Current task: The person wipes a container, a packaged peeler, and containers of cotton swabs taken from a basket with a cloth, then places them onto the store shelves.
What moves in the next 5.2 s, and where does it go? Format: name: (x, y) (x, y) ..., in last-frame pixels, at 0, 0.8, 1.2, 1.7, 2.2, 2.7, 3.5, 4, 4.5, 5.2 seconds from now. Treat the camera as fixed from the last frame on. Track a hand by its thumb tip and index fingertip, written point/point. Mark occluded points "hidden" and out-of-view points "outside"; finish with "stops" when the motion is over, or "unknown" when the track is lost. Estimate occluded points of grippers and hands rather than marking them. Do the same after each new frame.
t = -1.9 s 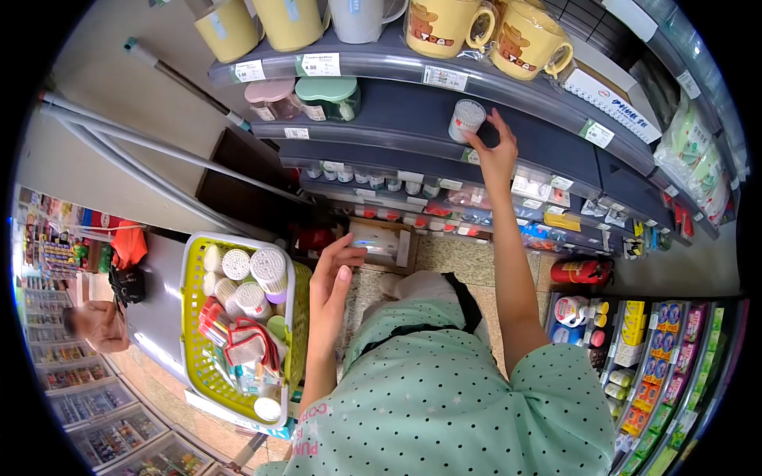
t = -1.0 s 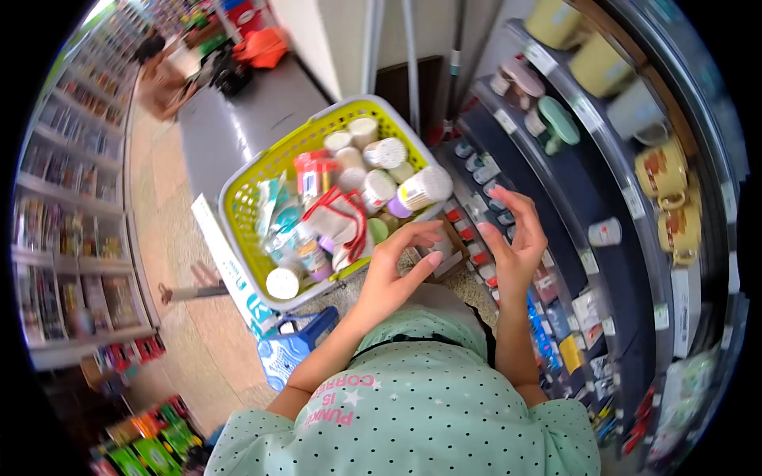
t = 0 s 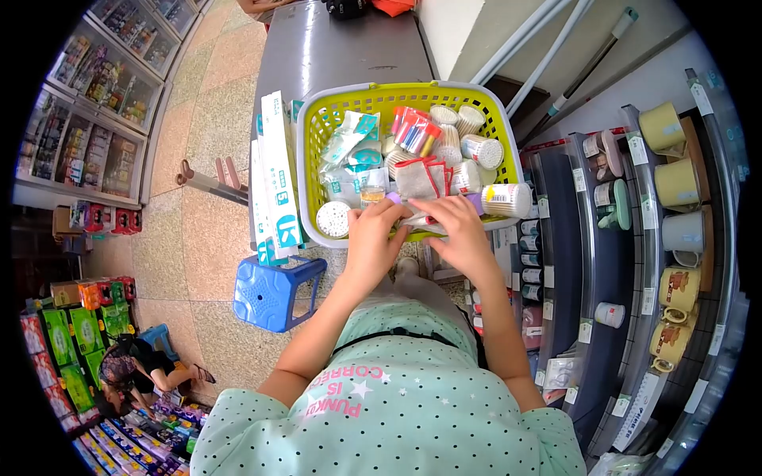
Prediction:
grey cloth with red trim: (421, 186) (467, 222) (508, 256) (557, 269) (564, 253) (553, 256) (550, 273) (524, 239) (527, 234) (542, 235)
clear round cotton swab container: (506, 200) (506, 200) (506, 200) (514, 201) (530, 233) (529, 229) (522, 226) (498, 205) (502, 217) (501, 217)
left hand: (405, 233)/(406, 219) (460, 233)/(450, 190) (494, 268)/(509, 225) (507, 222)/(517, 182) (517, 249)/(541, 214) (518, 251)/(544, 218) (520, 246)/(523, 208) (502, 226)/(489, 190) (497, 243)/(494, 208) (490, 242)/(502, 202)
right hand: (426, 239)/(414, 201) (471, 237)/(489, 205) (510, 268)/(524, 241) (556, 271)/(574, 257) (562, 262)/(579, 238) (552, 280)/(551, 259) (560, 286)/(559, 261) (521, 246)/(536, 225) (526, 243)/(542, 221) (545, 246)/(552, 223)

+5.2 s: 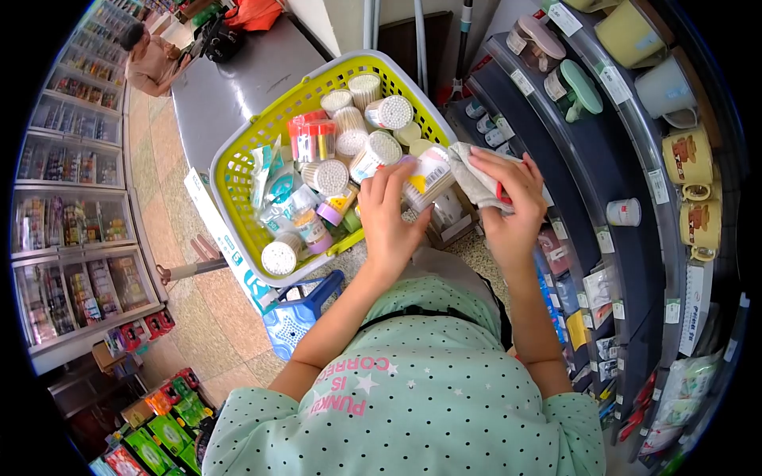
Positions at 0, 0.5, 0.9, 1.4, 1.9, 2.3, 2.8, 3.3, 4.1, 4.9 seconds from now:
grey cloth with red trim: (477, 177) (468, 190) (444, 215) (471, 177) (437, 212) (467, 175) (443, 201) (470, 176) (457, 199) (430, 213)
left hand: (428, 209)/(412, 165) (430, 211)/(401, 181) (426, 212)/(406, 177) (427, 211)/(399, 174) (417, 208)/(399, 175) (425, 205)/(404, 173) (421, 208)/(402, 176) (428, 209)/(407, 176) (413, 203)/(395, 172) (425, 202)/(395, 168)
right hand: (484, 190)/(471, 163) (463, 202)/(459, 177) (459, 222)/(442, 200) (460, 195)/(446, 174) (438, 235)/(414, 229) (464, 193)/(450, 172) (445, 230)/(420, 215) (467, 196)/(452, 176) (461, 215)/(448, 198) (437, 230)/(419, 214)

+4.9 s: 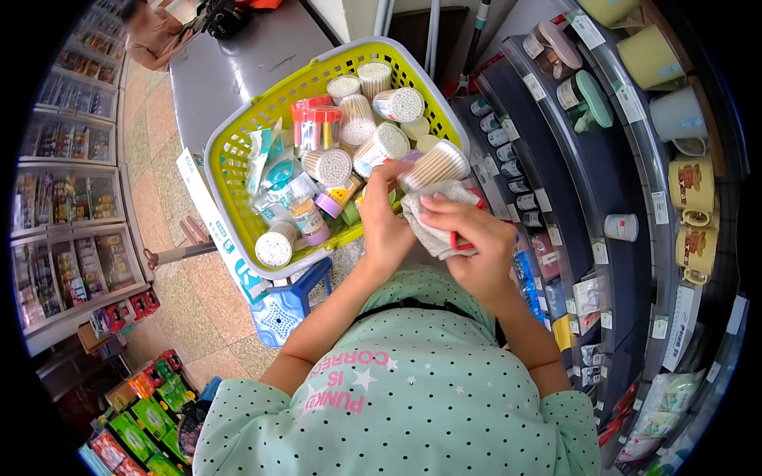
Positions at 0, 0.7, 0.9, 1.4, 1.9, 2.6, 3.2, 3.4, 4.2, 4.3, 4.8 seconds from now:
grey cloth with red trim: (441, 217) (437, 215) (482, 207) (496, 193) (465, 191) (481, 216) (432, 151) (428, 150) (422, 131) stops
clear round cotton swab container: (435, 169) (436, 169) (430, 171) (432, 189) (424, 191) (436, 192) (375, 190) (368, 191) (422, 197) (437, 204) (490, 240)
left hand: (433, 203)/(406, 165) (431, 201)/(409, 167) (430, 203)/(394, 157) (442, 207)/(414, 144) (442, 206)/(426, 147) (445, 214)/(437, 165) (387, 214)/(317, 164) (371, 210)/(302, 170) (389, 205)/(351, 145) (412, 226)/(387, 150) (477, 279)/(477, 212)
right hand: (445, 234)/(430, 216) (439, 233)/(418, 220) (481, 224)/(477, 200) (501, 219)/(486, 181) (476, 220)/(446, 210) (496, 241)/(467, 233) (444, 176)/(416, 164) (427, 187)/(407, 163) (423, 239)/(449, 160) (435, 241)/(461, 165) (489, 276)/(516, 227)

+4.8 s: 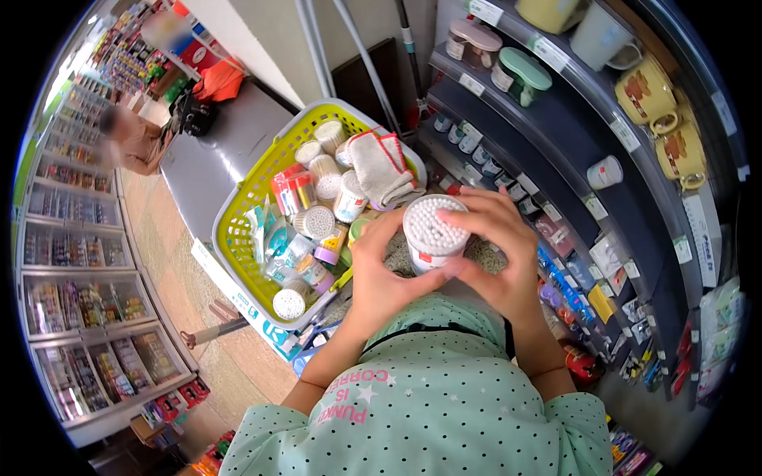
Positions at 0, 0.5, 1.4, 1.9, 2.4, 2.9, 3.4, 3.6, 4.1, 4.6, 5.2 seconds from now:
clear round cotton swab container: (436, 233) (520, 259) (624, 222) (630, 199) (624, 194) (622, 194) (623, 194) (623, 193) (631, 196) (622, 193) hidden
left hand: (445, 272)/(422, 215) (510, 291)/(501, 235) (556, 264)/(566, 216) (562, 253)/(568, 208) (562, 251)/(566, 206) (559, 247)/(563, 205) (555, 244)/(561, 203) (554, 246)/(559, 203) (541, 249)/(544, 203) (523, 252)/(524, 205) (525, 246)/(525, 201)
right hand: (441, 263)/(444, 213) (512, 275)/(525, 220) (617, 225)/(635, 211) (622, 201)/(638, 190) (615, 197)/(633, 185) (606, 196)/(632, 193) (608, 197)/(633, 193) (608, 197)/(634, 194) (610, 198)/(640, 199) (615, 187)/(635, 189) (602, 166)/(620, 158)

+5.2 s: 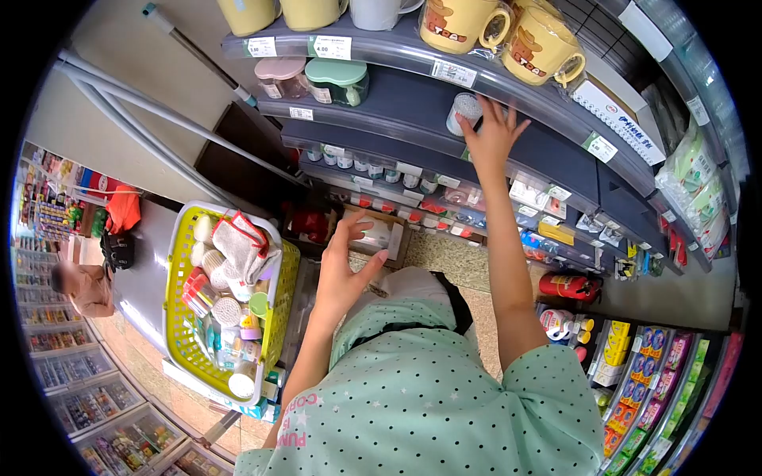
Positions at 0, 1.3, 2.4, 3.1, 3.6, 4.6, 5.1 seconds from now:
grey cloth with red trim: (244, 243) (244, 243) (270, 285) (296, 255) (301, 251) (260, 276) (278, 271)
clear round cotton swab container: (240, 286) (240, 286) (240, 286) (236, 270) (235, 274) (248, 291) (249, 290)
left hand: (385, 256)/(365, 212) (263, 294)/(251, 285) (265, 320)/(239, 304) (253, 281)/(218, 273) (249, 285)/(216, 274) (270, 306)/(230, 289) (264, 306)/(227, 288)
right hand: (459, 116)/(476, 96) (278, 281)/(233, 256) (262, 304)/(211, 286) (285, 275)/(257, 261) (287, 274)/(263, 251) (240, 304)/(220, 308) (262, 301)/(257, 311)

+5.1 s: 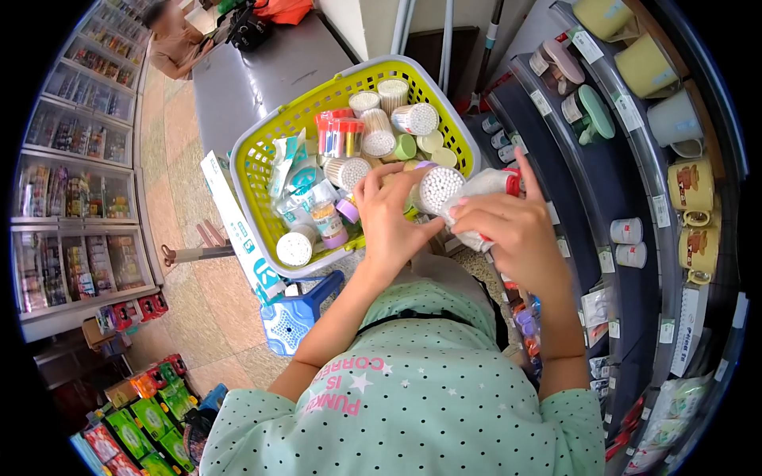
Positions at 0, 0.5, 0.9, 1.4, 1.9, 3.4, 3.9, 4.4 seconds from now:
grey cloth with red trim: (483, 205) (456, 195) (501, 177) (482, 215) (484, 190) (473, 188) (493, 191) (463, 208)
left hand: (436, 216)/(431, 170) (434, 216)/(422, 174) (439, 216)/(426, 171) (440, 215)/(426, 171) (444, 215)/(416, 167) (422, 220)/(412, 182) stops
right hand: (478, 222)/(467, 225) (452, 211)/(438, 213) (507, 189)/(481, 184) (486, 226)/(460, 218) (486, 206)/(462, 185) (459, 214)/(446, 212) (491, 207)/(472, 185) (450, 232)/(433, 220)

